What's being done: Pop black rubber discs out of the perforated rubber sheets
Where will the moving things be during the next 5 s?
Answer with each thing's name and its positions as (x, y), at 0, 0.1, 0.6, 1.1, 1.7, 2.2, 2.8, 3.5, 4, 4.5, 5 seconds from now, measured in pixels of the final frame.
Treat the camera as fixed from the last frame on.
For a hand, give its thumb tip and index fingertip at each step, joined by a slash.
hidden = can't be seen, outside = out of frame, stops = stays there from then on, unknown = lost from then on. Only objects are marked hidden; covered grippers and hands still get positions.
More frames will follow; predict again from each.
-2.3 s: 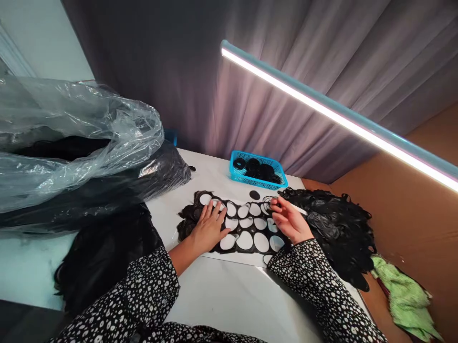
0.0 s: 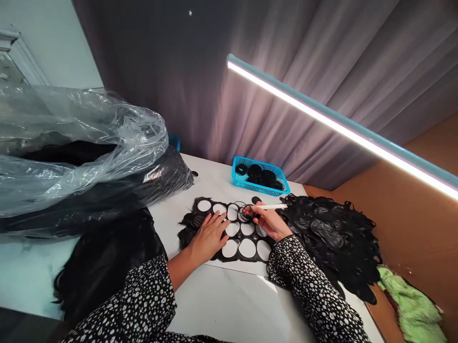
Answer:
white pen-shaped tool: (270, 207) (269, 207) (287, 199) (269, 200) (233, 210) (233, 210) (249, 190) (242, 189) (276, 186) (240, 203) (239, 207)
black rubber sheet with round holes: (236, 232) (236, 232) (237, 231) (232, 232) (229, 235) (228, 235) (230, 232) (229, 231) (235, 235) (229, 239) (229, 239)
bunch of thin black rubber rings: (245, 212) (244, 212) (258, 198) (250, 205) hidden hidden (230, 200) (221, 196) (255, 190) (216, 214) (216, 219)
left hand: (226, 234)/(231, 223) (226, 235)/(231, 223) (226, 235)/(231, 222) (216, 230)/(215, 215) (215, 234)/(217, 218) (215, 234)/(217, 219) (213, 235)/(216, 220) (211, 237)/(212, 222) (211, 232)/(211, 222) (218, 220)/(216, 207) (215, 218)/(215, 206)
right hand: (252, 207)/(257, 209) (250, 208)/(254, 211) (268, 190)/(271, 191) (249, 196)/(255, 198) (219, 215)/(224, 217) (219, 214)/(225, 217) (236, 193)/(240, 196) (223, 191)/(228, 193) (252, 183)/(258, 186) (221, 208)/(227, 211) (219, 212)/(225, 215)

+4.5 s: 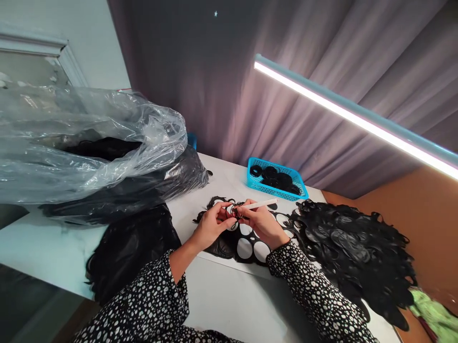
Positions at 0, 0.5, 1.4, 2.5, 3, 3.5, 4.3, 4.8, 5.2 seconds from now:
white pen-shaped tool: (259, 204) (258, 207) (257, 208) (236, 204) (231, 217) (281, 189) (251, 229) (249, 234) (271, 214)
bunch of thin black rubber rings: (233, 212) (233, 217) (236, 210) hidden hidden hidden hidden hidden (257, 203)
left hand: (235, 219)/(233, 206) (232, 217)/(231, 205) (231, 213)/(230, 209) (224, 235)/(222, 218) (224, 235)/(224, 225) (216, 218)/(218, 210) (228, 252)/(231, 235) stops
right hand: (240, 207)/(245, 211) (237, 211)/(242, 215) (245, 210)/(247, 209) (220, 211)/(224, 212) (218, 215)/(220, 220) (262, 188)/(267, 194) (233, 230)/(239, 235) (233, 231)/(236, 236) (264, 203)/(262, 209)

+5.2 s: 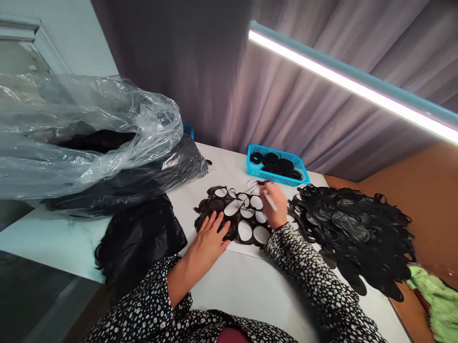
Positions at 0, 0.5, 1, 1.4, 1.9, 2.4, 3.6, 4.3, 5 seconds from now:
white pen-shaped tool: (270, 200) (292, 222) (302, 226) (305, 234) (302, 238) (313, 228) (320, 241) (310, 225) (282, 157)
bunch of thin black rubber rings: (255, 190) (263, 232) (271, 232) (282, 241) (279, 245) (279, 235) (277, 223) (274, 214) (270, 159)
left hand: (227, 237)/(230, 222) (256, 228)/(256, 211) (266, 219)/(264, 208) (277, 238)/(275, 218) (270, 227)/(280, 224) (278, 240)/(280, 215) (271, 218)/(269, 209) (260, 207)/(261, 197) (255, 255)/(270, 236)
right hand: (262, 189)/(261, 195) (270, 226)/(274, 231) (284, 228)/(285, 232) (296, 244)/(291, 246) (290, 246)/(288, 247) (297, 234)/(297, 238) (287, 235)/(292, 241) (292, 218)/(293, 222) (271, 166)/(275, 165)

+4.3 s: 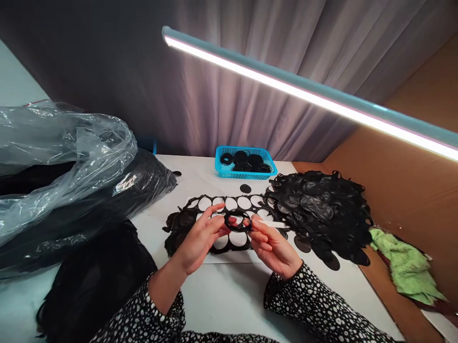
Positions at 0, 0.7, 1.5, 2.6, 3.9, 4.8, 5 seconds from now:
white pen-shaped tool: (272, 224) (247, 158) (264, 177) (257, 233) (257, 217) (227, 265) (240, 212)
black rubber sheet with round holes: (225, 219) (225, 225) (224, 224) (236, 222) (235, 224) (236, 224) (232, 225)
bunch of thin black rubber rings: (238, 221) (236, 162) (240, 162) hidden hidden hidden hidden
left hand: (223, 218)/(226, 205) (235, 265)/(245, 241) (265, 254)/(272, 247) (224, 270)/(229, 252) (217, 271)/(219, 247) (205, 272)/(210, 257) (202, 273)/(210, 257)
right hand: (254, 221)/(259, 224) (240, 168)/(242, 167) (248, 188)/(254, 186) (237, 242)/(246, 245) (241, 218)/(243, 222) (210, 257)/(212, 261) (236, 211)/(233, 214)

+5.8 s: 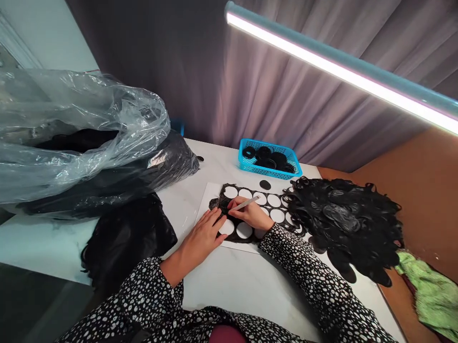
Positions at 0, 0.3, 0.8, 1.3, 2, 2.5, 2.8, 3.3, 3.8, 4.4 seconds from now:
white pen-shaped tool: (243, 204) (243, 208) (369, 201) (295, 236) (256, 260) (251, 203) (254, 201) (251, 204) (245, 214) (275, 198)
left hand: (225, 233)/(227, 218) (225, 233)/(227, 218) (223, 229)/(226, 216) (233, 250)/(243, 237) (230, 252)/(241, 239) (231, 249)/(236, 230) (229, 248)/(234, 231) (229, 247)/(235, 233) stops
right hand: (230, 212)/(237, 214) (227, 214)/(232, 218) (338, 196)/(345, 203) (270, 229)/(271, 233) (244, 243)/(240, 244) (238, 208)/(243, 212) (239, 202)/(243, 206) (238, 207)/(240, 210) (231, 217)/(232, 220) (256, 199)/(261, 203)

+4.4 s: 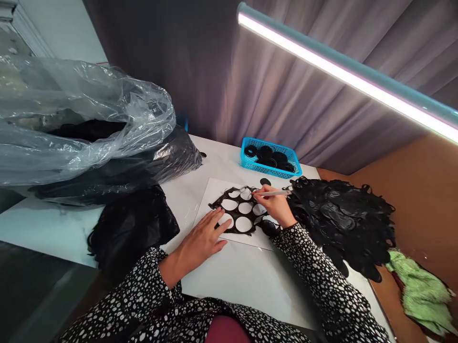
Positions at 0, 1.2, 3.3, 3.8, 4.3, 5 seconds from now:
white pen-shaped tool: (275, 193) (240, 237) (300, 201) (313, 218) (332, 244) (278, 222)
black rubber sheet with round holes: (247, 211) (254, 210) (260, 210) hidden hidden hidden
black rubber sheet with discs: (133, 227) (133, 227) (133, 227) (137, 239) (138, 232) (207, 225)
left hand: (226, 238)/(232, 224) (216, 243)/(224, 231) unknown
right hand: (256, 193)/(261, 198) (233, 221)/(228, 220) (285, 201)/(287, 204) unknown

